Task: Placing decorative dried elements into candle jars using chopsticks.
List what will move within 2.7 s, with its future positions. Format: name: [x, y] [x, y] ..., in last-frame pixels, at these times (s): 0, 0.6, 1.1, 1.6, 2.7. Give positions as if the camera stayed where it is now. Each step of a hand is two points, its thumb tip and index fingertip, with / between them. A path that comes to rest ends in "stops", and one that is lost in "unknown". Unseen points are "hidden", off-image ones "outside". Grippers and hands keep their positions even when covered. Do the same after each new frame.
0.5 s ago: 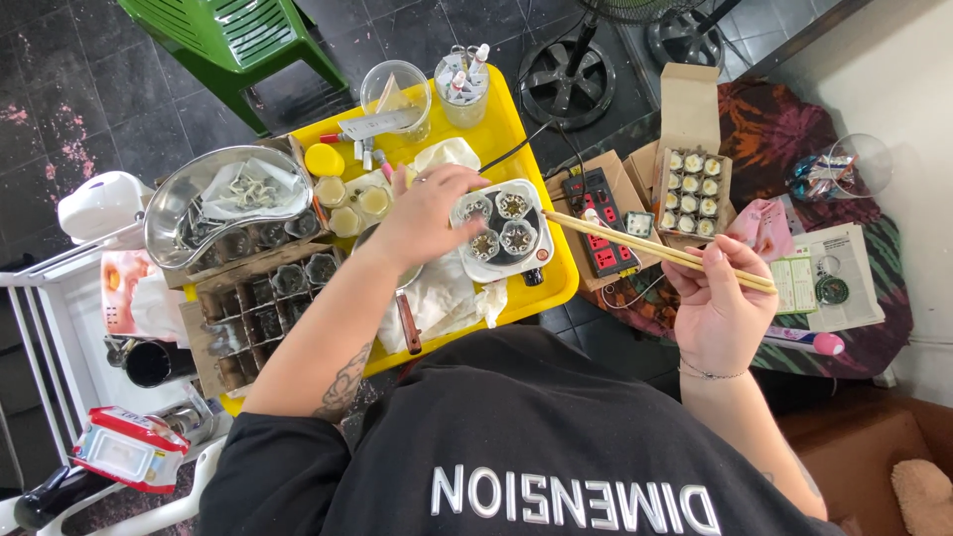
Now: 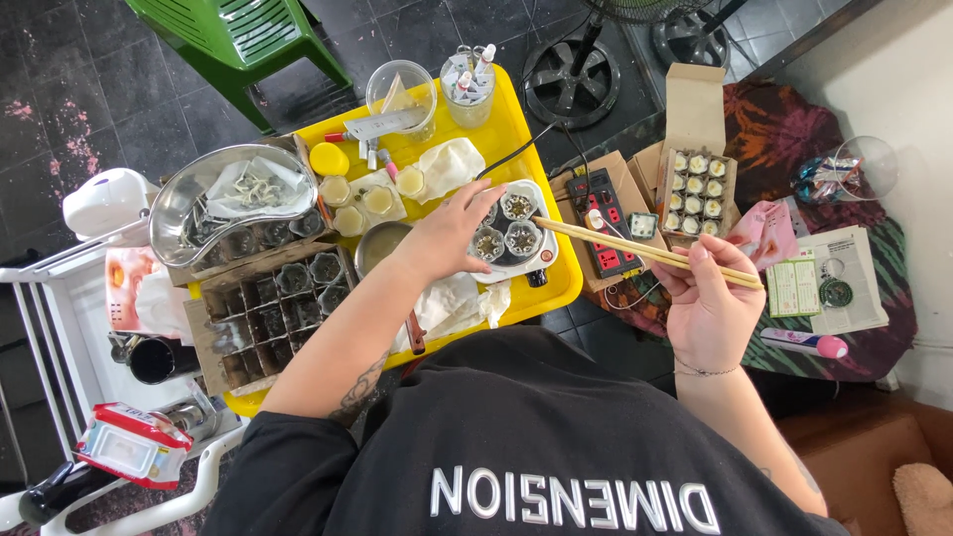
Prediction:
small glass candle jar: [517, 205] [517, 205] [517, 205] [524, 204] [460, 185]
left hand: [485, 277]/[503, 187] [499, 274]/[501, 177] [500, 207]/[536, 192] [508, 194]/[532, 204] [471, 211]/[460, 167]
right hand: [704, 251]/[705, 239] [691, 251]/[689, 242] [685, 254]/[684, 244] [688, 250]/[686, 241] [698, 235]/[699, 223]

